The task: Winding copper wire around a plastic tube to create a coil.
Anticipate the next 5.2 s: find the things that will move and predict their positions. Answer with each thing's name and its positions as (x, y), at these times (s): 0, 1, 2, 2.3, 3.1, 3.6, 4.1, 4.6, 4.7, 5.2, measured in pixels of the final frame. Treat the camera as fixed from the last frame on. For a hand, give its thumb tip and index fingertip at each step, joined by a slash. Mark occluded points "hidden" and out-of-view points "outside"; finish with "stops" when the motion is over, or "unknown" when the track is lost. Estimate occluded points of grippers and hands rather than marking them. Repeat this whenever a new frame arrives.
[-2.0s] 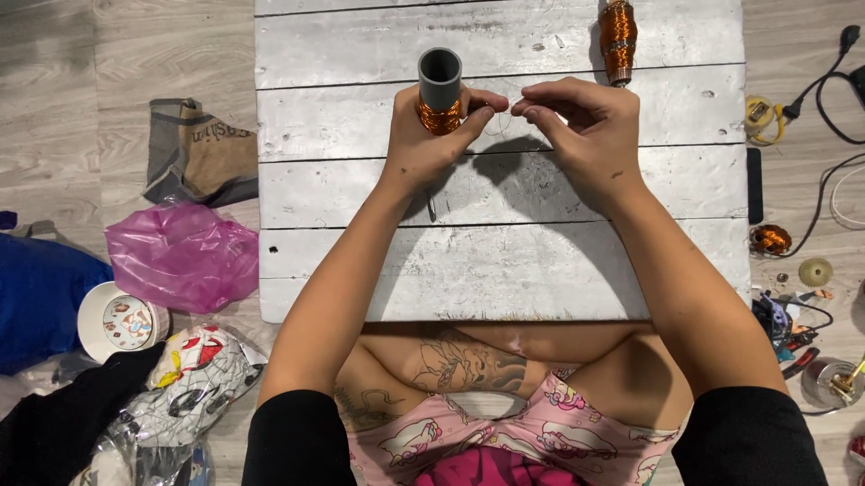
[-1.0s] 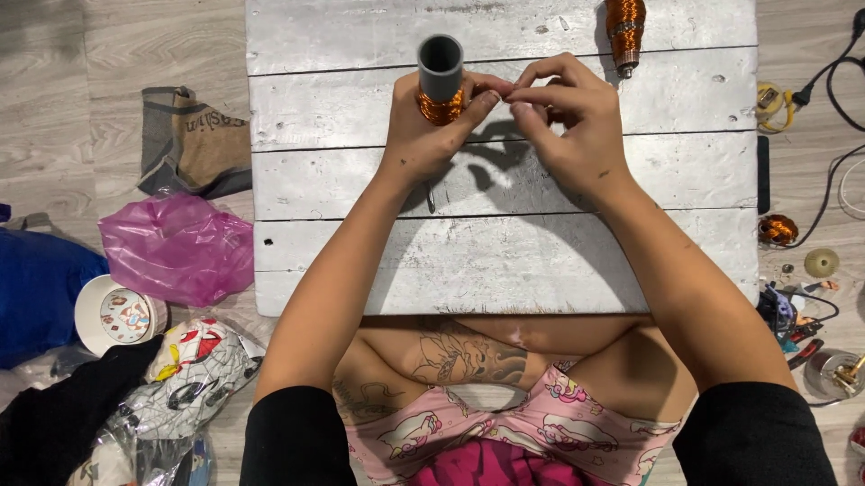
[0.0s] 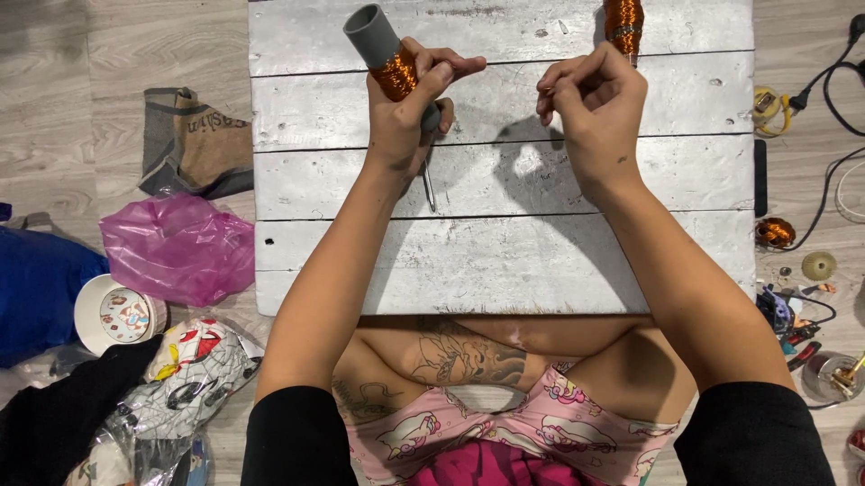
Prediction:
grey plastic tube with copper coil: (396, 76) (374, 57) (396, 70) (421, 73) (368, 61) (312, 45) (383, 63) (390, 66) (379, 62) (366, 58)
left hand: (445, 70)/(420, 75) (410, 42)/(408, 53) (439, 61)/(428, 79) (463, 67)/(452, 81) (407, 47)/(400, 67) (346, 26)/(343, 46) (425, 56)/(418, 72) (431, 59)/(423, 79) (419, 50)/(411, 70) (404, 45)/(397, 60)
right hand: (559, 84)/(574, 86) (628, 37)/(625, 40) (650, 88)/outside (459, 111)/(457, 127) (508, 67)/(504, 89) (565, 16)/(554, 40) (452, 88)/(460, 18) (470, 104)/(475, 117) (478, 94)/(483, 114) (492, 82)/(493, 42)

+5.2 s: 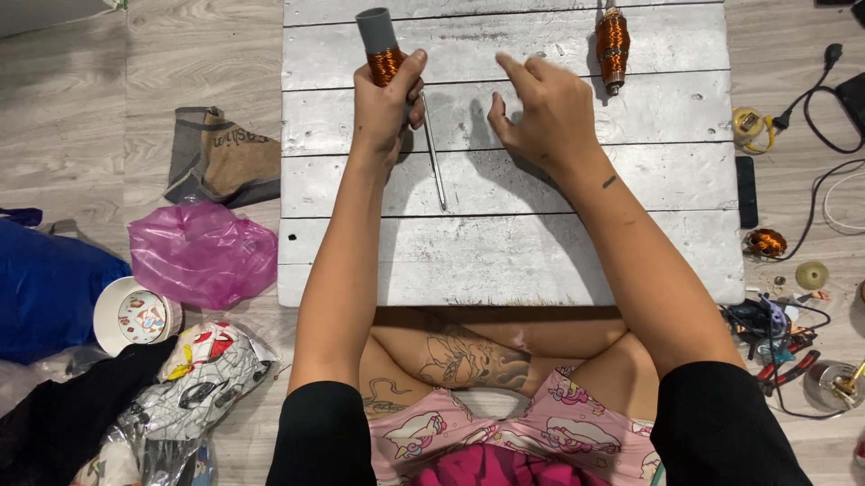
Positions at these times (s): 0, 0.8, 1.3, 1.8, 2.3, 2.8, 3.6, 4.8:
grey plastic tube with copper coil: (387, 68) (411, 79) (434, 87) (409, 77) (379, 67) (375, 65) (370, 66) (407, 69)
left hand: (422, 55)/(414, 70) (448, 72)/(442, 88) (474, 86)/(458, 92) (447, 71)/(438, 88) (414, 57)/(407, 74) (408, 54)/(402, 73) (407, 55)/(399, 74) (435, 73)/(434, 69)
right hand: (500, 91)/(501, 54) (481, 91)/(471, 74) (475, 106)/(480, 116) (469, 119)/(453, 106) (473, 124)/(451, 87) (478, 121)/(443, 77) (468, 106)/(465, 102) (477, 119)/(461, 107)

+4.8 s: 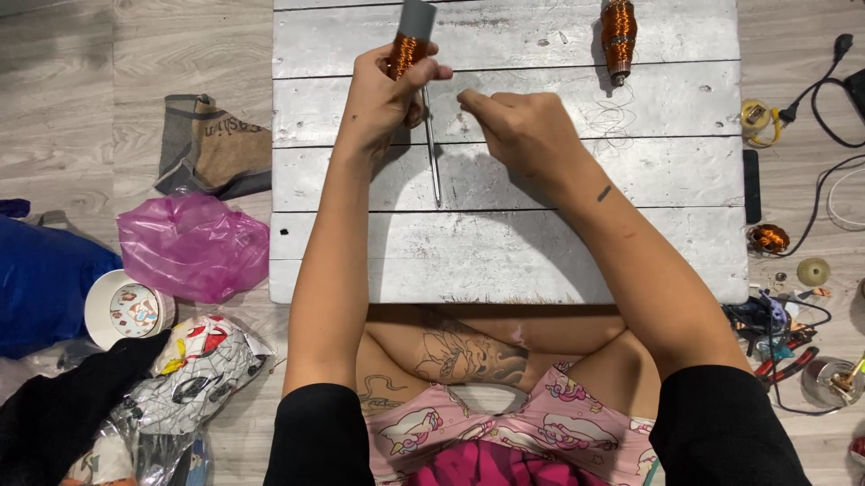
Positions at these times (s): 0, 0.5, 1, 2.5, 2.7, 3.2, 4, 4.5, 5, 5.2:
grey plastic tube with copper coil: (407, 57) (427, 84) (472, 120) (483, 202) (499, 247) (486, 262) (520, 312) (513, 309) (516, 327) (477, 241)
left hand: (436, 61)/(435, 56) (442, 114)/(434, 104) (451, 113)/(456, 112) (454, 199)/(461, 196) (468, 240)/(474, 237) (464, 277)/(468, 249) (501, 296)/(505, 294) (481, 297)/(500, 283) (484, 311)/(503, 301) (443, 238)/(445, 236)
right hand: (479, 109)/(463, 97) (495, 115)/(467, 107) (504, 100)/(486, 94) (514, 270)/(508, 258) (545, 289)/(521, 273) (515, 314)/(511, 307) (538, 268)/(513, 252) (524, 308)/(513, 281) (534, 290)/(526, 278) (513, 322)/(512, 312)

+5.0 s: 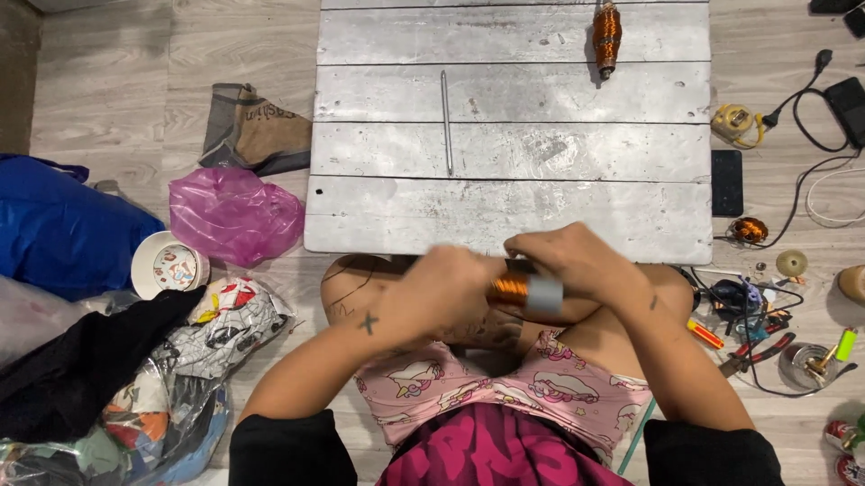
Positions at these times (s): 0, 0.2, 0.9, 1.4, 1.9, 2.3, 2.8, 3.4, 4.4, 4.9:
grey plastic tube with copper coil: (508, 290) (477, 216) (503, 241) (494, 188) (484, 197) (482, 186) (445, 146) (479, 168) (468, 158) (456, 139)
copper-wound motor armature: (607, 38) (607, 38) (607, 38) (585, 74) (576, 113) (558, 138) (525, 140) (480, 143) (461, 181) (461, 181)
thin metal rod: (447, 123) (447, 123) (447, 123) (447, 123) (447, 123) (447, 123) (447, 123) (447, 109) (459, 108) (459, 108)
left hand: (480, 274)/(497, 268) (447, 212)/(450, 211) (474, 234)/(480, 231) (466, 195)/(464, 198) (493, 226)/(489, 192) (454, 190)/(454, 189) (462, 173)/(460, 162) (460, 178)/(471, 158) (437, 152)/(439, 152) (430, 136)/(424, 136)
right hand: (526, 261)/(519, 250) (506, 286)/(506, 278) (519, 221)/(517, 230) (513, 212)/(517, 219) (524, 195)/(521, 192) (509, 172)/(508, 183) (491, 142)/(494, 160) (506, 139)/(496, 145) (509, 150)/(504, 151) (505, 175)/(488, 174)

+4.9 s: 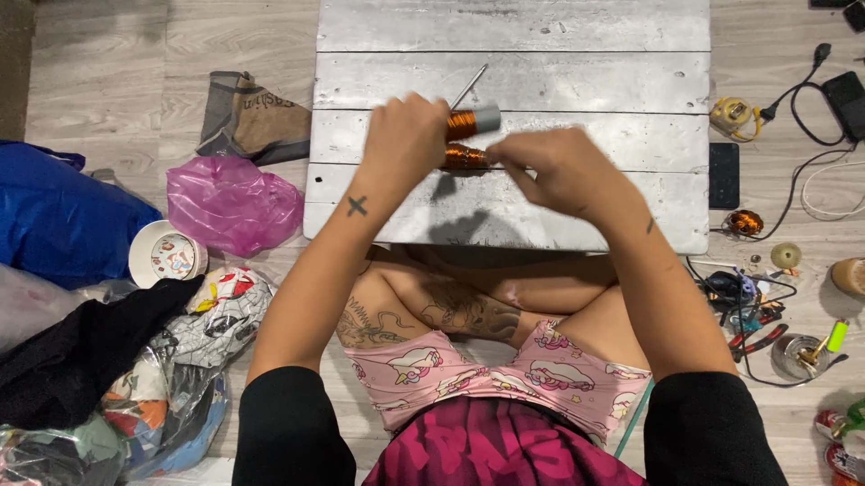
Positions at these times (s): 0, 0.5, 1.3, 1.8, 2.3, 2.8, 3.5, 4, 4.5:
grey plastic tube with copper coil: (459, 126) (461, 131) (466, 134) (462, 127) (474, 143) (480, 161) (473, 144) (461, 126) (449, 105)
left hand: (433, 122)/(427, 122) (435, 136)/(431, 130) (460, 151)/(469, 135) (471, 157)/(464, 148) (475, 170)/(475, 160) (454, 173)/(456, 158) (471, 156)/(454, 140) (435, 121)/(430, 123) (419, 103)/(414, 101)
right hand: (510, 162)/(493, 161) (507, 170)/(491, 172) (503, 148)/(501, 156) (505, 161)/(485, 154) (525, 144)/(499, 140) (502, 128)/(494, 129) (499, 109)/(490, 114) (497, 129)/(485, 128) (485, 153)/(479, 161)

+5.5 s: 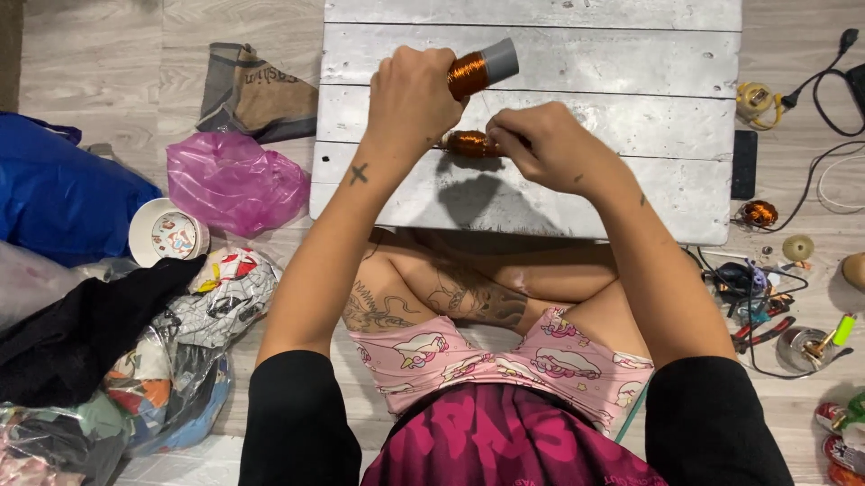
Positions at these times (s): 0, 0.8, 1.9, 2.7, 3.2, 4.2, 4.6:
grey plastic tube with copper coil: (466, 74) (481, 88) (470, 109) (420, 31) (421, 58) (450, 127) (424, 88)
copper-wound motor armature: (472, 143) (496, 113) (461, 135) stops
left hand: (450, 88)/(445, 75) (475, 102)/(466, 91) (460, 118)/(452, 88) (413, 53)/outside (416, 80)/(426, 8) (445, 150)/(461, 106) (438, 118)/(444, 78)
right hand: (499, 141)/(496, 143) (507, 146)/(490, 138) (546, 104)/(530, 104) (548, 115)/(544, 130) (567, 108)/(580, 85) (529, 127)/(507, 114) (529, 211)/(517, 203)

